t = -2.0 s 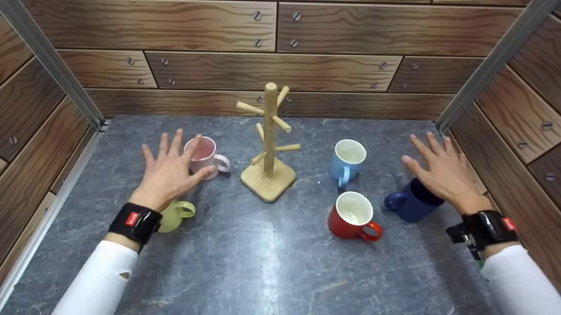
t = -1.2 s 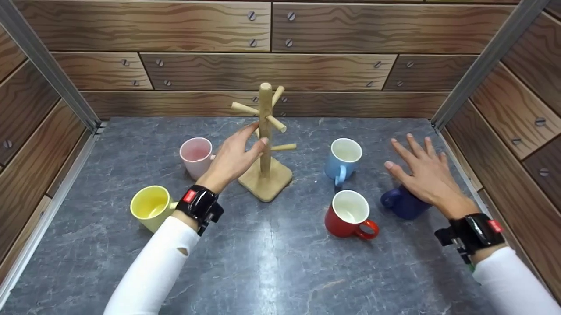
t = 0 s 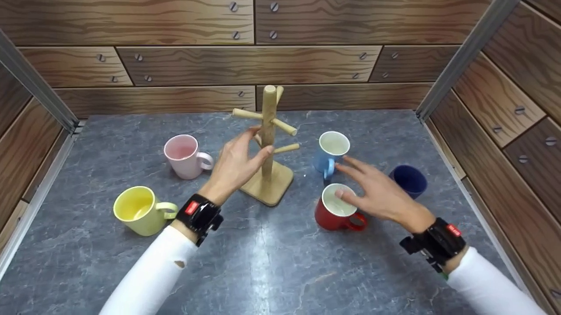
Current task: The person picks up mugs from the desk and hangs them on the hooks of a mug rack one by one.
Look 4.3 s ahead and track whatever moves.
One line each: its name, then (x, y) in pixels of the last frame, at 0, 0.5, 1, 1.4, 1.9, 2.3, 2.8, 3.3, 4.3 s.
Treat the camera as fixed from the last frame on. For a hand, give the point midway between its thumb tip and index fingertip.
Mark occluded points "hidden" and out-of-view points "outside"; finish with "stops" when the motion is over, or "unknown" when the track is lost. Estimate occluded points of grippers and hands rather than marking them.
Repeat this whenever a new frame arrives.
red mug: (336, 209) (336, 209) (329, 211) (329, 209) (317, 203) (308, 201) (306, 202) (304, 201) (274, 195)
left hand: (274, 142) (247, 158) (242, 164) (239, 167) (260, 187) (303, 212) (307, 207) (301, 208) (275, 200)
right hand: (342, 183) (327, 207) (330, 206) (331, 199) (331, 185) (322, 183) (320, 183) (317, 183) (296, 193)

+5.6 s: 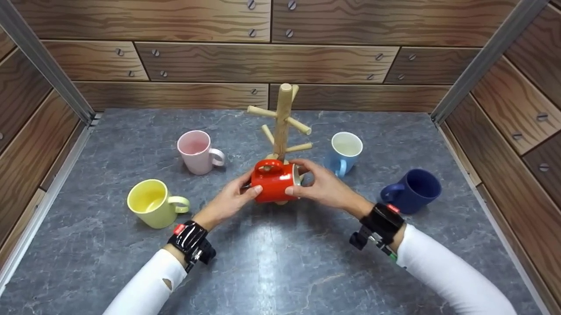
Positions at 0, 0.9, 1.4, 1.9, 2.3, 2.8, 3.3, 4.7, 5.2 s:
left hand: (269, 180) (268, 177) (261, 177) (262, 180) (255, 185) (241, 181) (235, 180) (228, 179) (231, 182)
right hand: (296, 180) (295, 177) (298, 176) (313, 179) (341, 175) (382, 171) (420, 167) (403, 191) (405, 195)

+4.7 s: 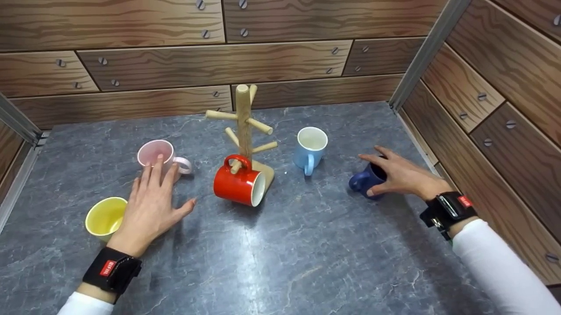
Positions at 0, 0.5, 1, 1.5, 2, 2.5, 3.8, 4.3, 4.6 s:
dark blue mug: (370, 181) (369, 182) (362, 181) (340, 186) (317, 190) (304, 185) (287, 152) (279, 145) (276, 143)
left hand: (196, 186) (199, 189) (219, 188) (244, 189) (285, 197) (301, 192) (287, 168) (277, 161) (275, 160)
right hand: (369, 178) (372, 181) (366, 179) (346, 183) (327, 185) (315, 180) (302, 140) (291, 131) (288, 129)

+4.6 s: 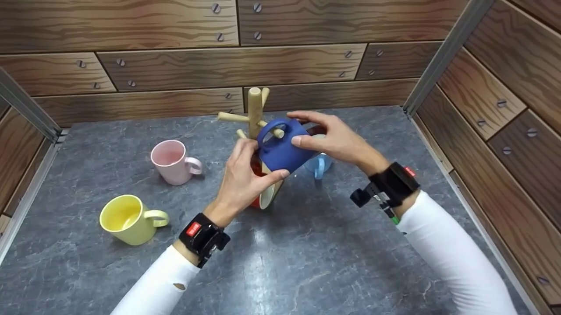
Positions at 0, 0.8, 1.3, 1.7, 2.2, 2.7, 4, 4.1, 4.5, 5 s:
wooden mug rack: (254, 129) (254, 129) (254, 129) (254, 129) (254, 129) (254, 129) (270, 115) (271, 117) (273, 123) (272, 143)
red mug: (265, 195) (265, 195) (265, 195) (265, 195) (265, 195) (265, 195) (253, 196) (253, 196) (243, 192) (226, 180)
dark blue mug: (287, 147) (278, 148) (277, 150) (279, 150) (279, 150) (279, 150) (289, 156) (286, 158) (274, 163) (255, 162)
left hand: (285, 163) (277, 164) (275, 162) (258, 159) (240, 149) (275, 141) (293, 146) (290, 148) (273, 148) (254, 139)
right hand: (299, 133) (289, 134) (291, 132) (304, 128) (312, 118) (281, 100) (276, 102) (278, 102) (279, 105) (280, 109)

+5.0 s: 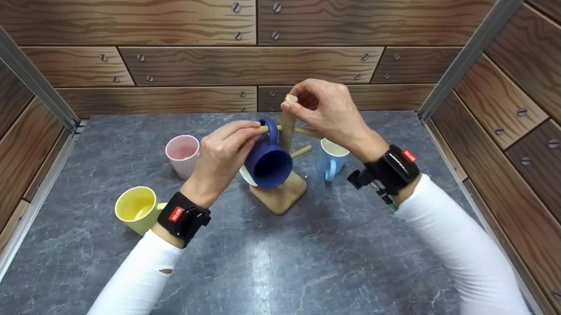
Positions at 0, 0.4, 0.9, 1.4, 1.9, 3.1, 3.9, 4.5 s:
left hand: (270, 138) (266, 133) (251, 126) (226, 142) (219, 158) (218, 165) (215, 166) (222, 169)
right hand: (296, 109) (296, 110) (318, 98) (345, 109) (334, 130) (325, 145) (333, 151) (341, 151)

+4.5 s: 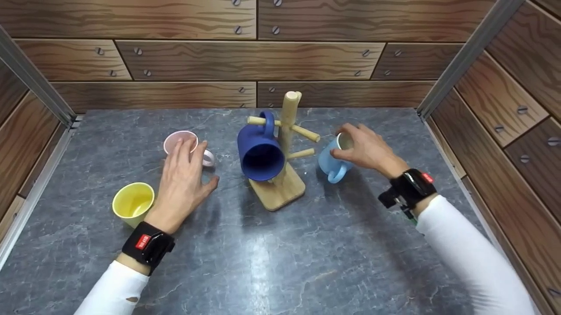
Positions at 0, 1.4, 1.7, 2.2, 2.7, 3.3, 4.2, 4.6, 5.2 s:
light blue mug: (336, 158) (317, 196) (302, 204) (295, 208) (290, 205) (283, 201) (281, 196) (282, 194) (282, 191)
left hand: (221, 165) (268, 210) (283, 212) (290, 213) (287, 211) (275, 201) stops
right hand: (341, 148) (329, 178) (315, 186) (308, 190) (304, 188) (302, 185) (302, 181) stops

